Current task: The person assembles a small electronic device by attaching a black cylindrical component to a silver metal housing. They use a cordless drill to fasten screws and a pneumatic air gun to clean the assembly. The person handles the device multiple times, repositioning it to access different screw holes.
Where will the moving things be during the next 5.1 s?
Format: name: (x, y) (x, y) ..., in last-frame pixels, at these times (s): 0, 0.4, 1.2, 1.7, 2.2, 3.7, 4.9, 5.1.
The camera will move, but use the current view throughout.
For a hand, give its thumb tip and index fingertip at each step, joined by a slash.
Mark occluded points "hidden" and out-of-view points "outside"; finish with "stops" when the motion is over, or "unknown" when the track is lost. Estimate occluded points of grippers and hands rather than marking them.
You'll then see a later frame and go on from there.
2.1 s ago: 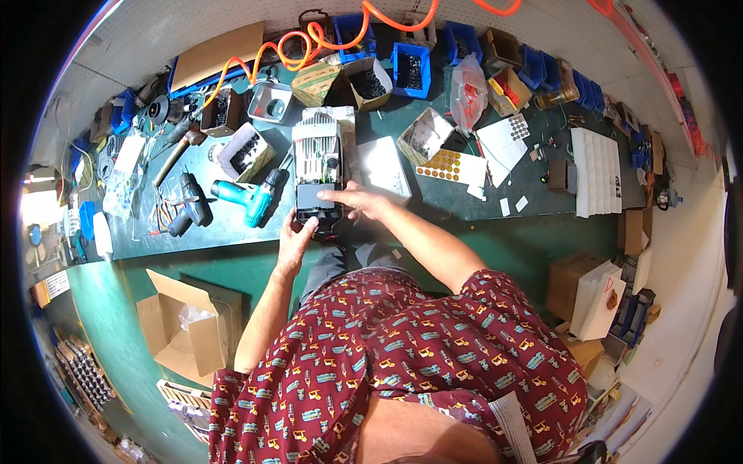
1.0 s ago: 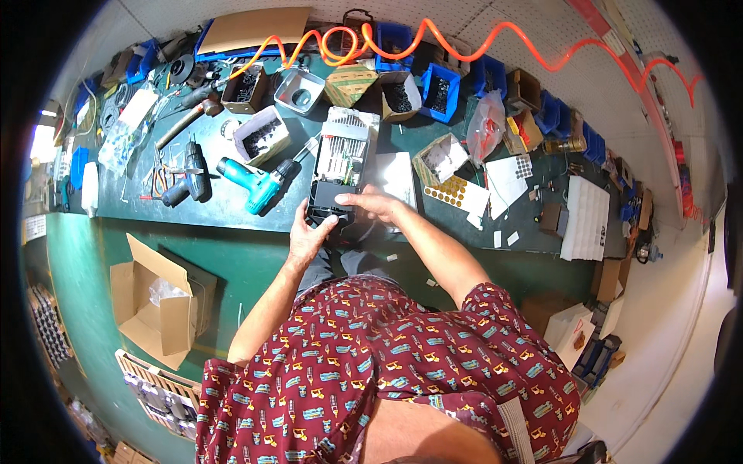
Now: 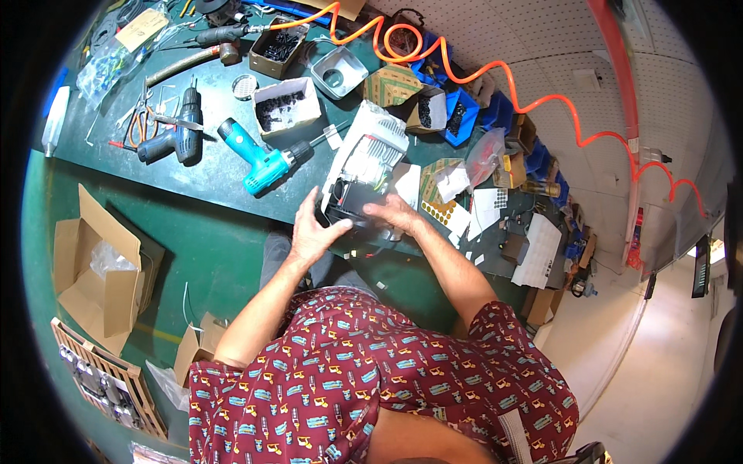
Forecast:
motor assembly with finned body and black round cap: (360, 187) (359, 184) (357, 164) (353, 166) (347, 169) (358, 168) (354, 182) (360, 186)
silver metal housing with round opening: (370, 137) (370, 137) (370, 137) (370, 137) (370, 137) (370, 137) (386, 148) (397, 151)
left hand: (348, 224)/(313, 189) (299, 224)/(277, 202) (367, 190)/(344, 140) (360, 188)/(354, 131) (360, 185)/(353, 133) (381, 182)/(355, 142) (372, 164)/(340, 144) (372, 170)/(342, 149)
right hand: (366, 211)/(364, 206) (366, 209)/(369, 215) (348, 226)/(356, 213) (330, 224)/(347, 200) (326, 223)/(346, 195) (340, 220)/(372, 202) (366, 232)/(388, 208) (377, 228)/(396, 209)

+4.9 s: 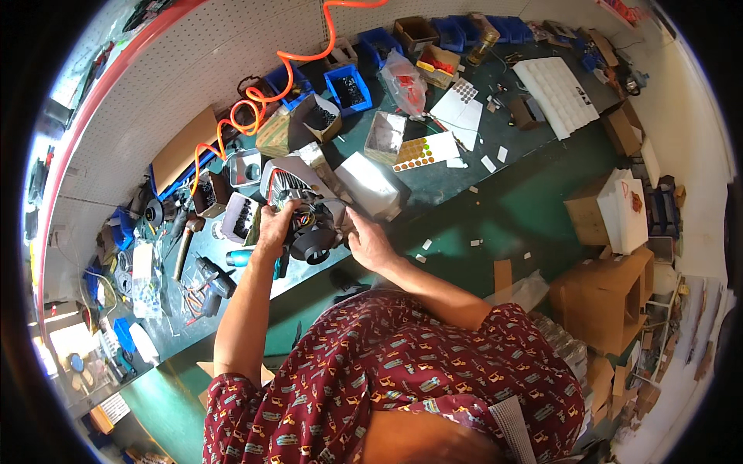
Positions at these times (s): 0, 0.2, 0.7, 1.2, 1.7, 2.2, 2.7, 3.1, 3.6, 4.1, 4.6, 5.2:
motor assembly with finned body and black round cap: (305, 220) (309, 219) (315, 220) (322, 227) (316, 221) (280, 280) (299, 280) (286, 265) (282, 266) (280, 264) (283, 263) (294, 254)
silver metal housing with round opening: (300, 180) (300, 177) (313, 180) (323, 183) (334, 178) (350, 132) (352, 135) (338, 163) stops
left hand: (296, 201)/(281, 207) (303, 204)/(286, 208) (304, 203)/(300, 210) (312, 215)/(303, 218) (301, 222)/(297, 220) (249, 284)/(270, 283) (272, 268)/(301, 271) (261, 252)/(290, 255) (248, 261)/(252, 268) (268, 298)/(258, 249) (273, 293)/(270, 257) (246, 292)/(235, 284)
right hand: (349, 239)/(347, 209) (341, 234)/(347, 206) (382, 203)/(381, 187) (348, 237)/(351, 202) (367, 197)/(365, 178) (389, 153)/(383, 152) (358, 198)/(366, 183) (312, 247)/(299, 225) (312, 251)/(294, 237) (310, 250)/(294, 237) (311, 251)/(295, 238) (325, 241)/(305, 232)

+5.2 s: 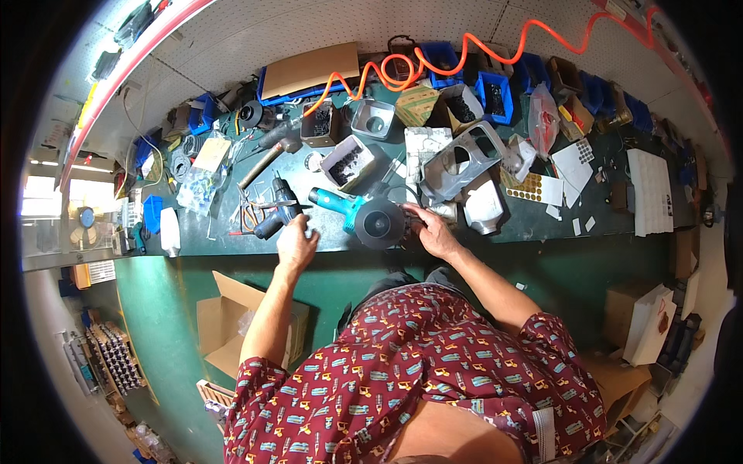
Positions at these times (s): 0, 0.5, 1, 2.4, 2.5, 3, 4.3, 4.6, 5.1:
motor assembly with finned body and black round cap: (383, 222) (397, 230) (379, 229) (362, 234) (362, 234) (360, 236) (391, 224) (409, 232) (420, 239)
teal cordless drill: (340, 205) (358, 210) (322, 208) (466, 188) (471, 188) (456, 202) (330, 230) (329, 213) (329, 213)
left hand: (314, 232)/(307, 220) (344, 211)/(357, 192) (305, 223)/(301, 202) (345, 213)/(352, 195) (346, 212)/(352, 194) (334, 208)/(333, 194) (328, 239)/(315, 220) (317, 196)/(307, 181) (290, 147)/(289, 130)
right hand: (418, 225)/(405, 207) (425, 226)/(413, 209) (404, 233)/(407, 211) (390, 237)/(392, 210) (389, 236)/(392, 210) (387, 231)/(386, 208) (406, 224)/(398, 202) (425, 228)/(418, 210) (450, 228)/(447, 219)

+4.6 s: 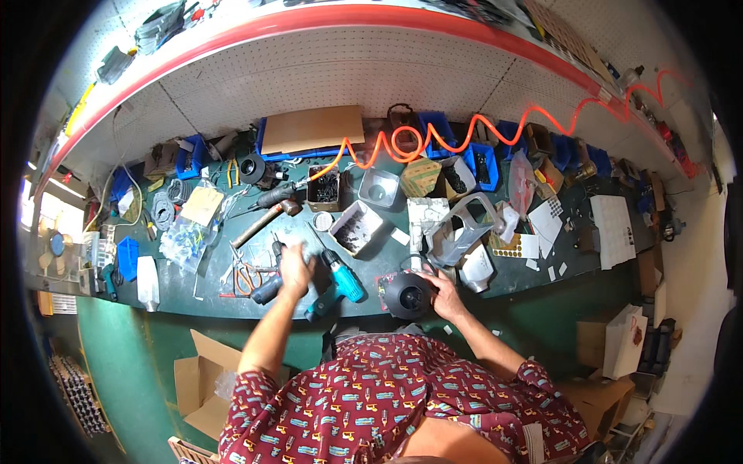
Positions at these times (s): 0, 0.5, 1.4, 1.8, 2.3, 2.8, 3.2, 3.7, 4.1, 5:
motor assembly with finned body and black round cap: (405, 293) (415, 299) (386, 302) (386, 302) (311, 311) (308, 297) (369, 260) (370, 276) (369, 295) (363, 304)
black pneumatic screwdriver on orange coiled hose: (275, 196) (276, 191) (369, 217) (344, 234) (271, 239) (271, 254) (296, 246) (343, 221) (349, 222) (367, 257)
left hand: (312, 260)/(302, 244) (281, 207)/(280, 189) (357, 237)/(351, 223) (336, 253)/(331, 241) (278, 257)/(271, 255) (286, 269)/(281, 261) (309, 260)/(304, 246) (349, 225)/(345, 195) (348, 218)/(347, 190) (373, 253)/(361, 233)
right hand: (423, 289)/(416, 274) (448, 288)/(443, 281) (374, 228)/(378, 221) (349, 238)/(346, 238) (311, 341)/(293, 298) (320, 313)/(323, 303) (400, 264)/(394, 257) (394, 270)/(392, 268) (399, 277)/(392, 278) (387, 283)/(386, 283)

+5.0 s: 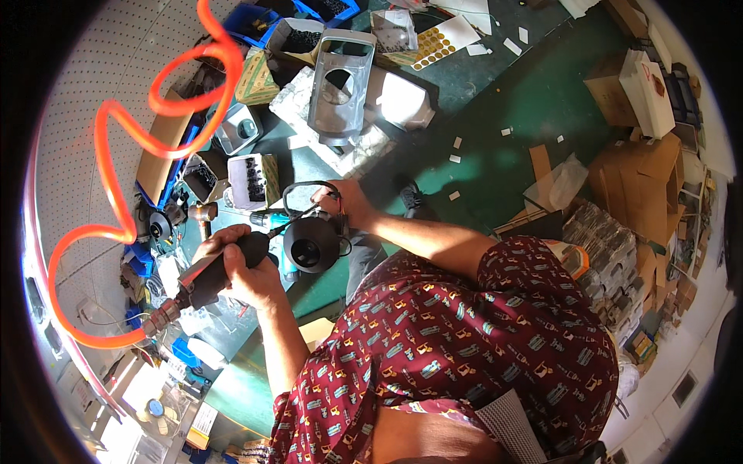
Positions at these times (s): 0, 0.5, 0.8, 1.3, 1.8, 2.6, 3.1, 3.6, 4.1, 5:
motor assembly with finned body and black round cap: (315, 238) (313, 237) (310, 238) (306, 240) (306, 240) (302, 235) (307, 217) (305, 207) (302, 212) (309, 211)
black pneumatic screwdriver on orange coiled hose: (221, 270) (229, 264) (232, 256) (229, 252) (238, 256) (219, 245) (229, 314) (264, 322) (265, 296) (276, 252)
left hand: (232, 247)/(212, 239) (264, 242)/(238, 229) (279, 238)/(258, 226) (261, 224)/(242, 214) (280, 238)/(258, 214) (257, 221)/(240, 209) (247, 292)/(234, 287) (283, 290)/(262, 291) (285, 264)/(265, 264) (312, 236)/(291, 220)
right hand: (319, 201)/(319, 201) (319, 202)/(326, 203) (318, 202)/(324, 204) (315, 204)/(320, 201) (316, 212)/(321, 206) (308, 212)/(304, 206) (308, 192)/(301, 195) (312, 183)/(299, 186) (306, 177)/(292, 189) (300, 184)/(294, 198)

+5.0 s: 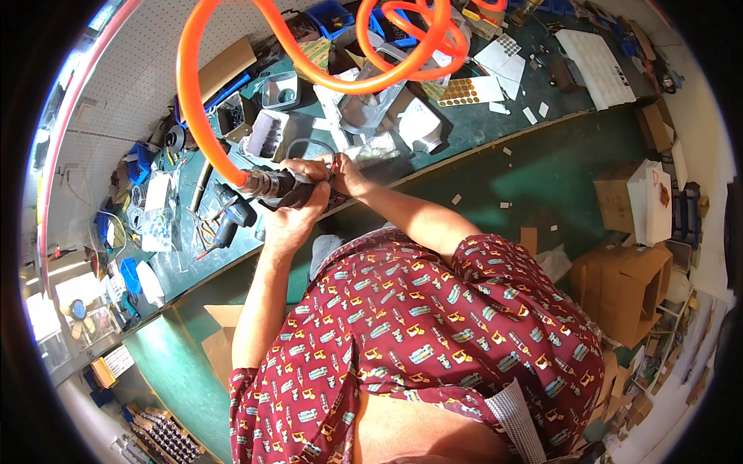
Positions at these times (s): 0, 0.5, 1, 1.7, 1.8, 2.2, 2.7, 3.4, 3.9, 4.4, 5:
motor assembly with finned body and black round cap: (316, 186) (309, 187) (348, 178) (387, 170) (386, 169) (387, 171) (388, 172) (386, 171) stops
black pneumatic screwdriver on orange coiled hose: (286, 188) (201, 203) (237, 183) (218, 207) (221, 206) (225, 214) (226, 216) (229, 205) (226, 205) (226, 211) (227, 212)
left hand: (326, 189)/(316, 164) (249, 192)/(240, 176) (250, 191)/(244, 185) (222, 189)/(219, 187) (225, 188)/(221, 188) (226, 195)/(224, 194) (229, 198)/(226, 200) (230, 187)/(230, 187) (227, 189)/(228, 189) (228, 194)/(228, 194) (225, 195)/(225, 196)
right hand: (319, 157)/(307, 168) (326, 162)/(311, 164) (353, 161)/(345, 156) (417, 142)/(400, 142) (417, 144)/(399, 143) (415, 147)/(400, 146) (417, 148)/(404, 145) (416, 149)/(404, 145) (412, 149)/(397, 147) (416, 151)/(397, 149) (406, 151)/(393, 147)

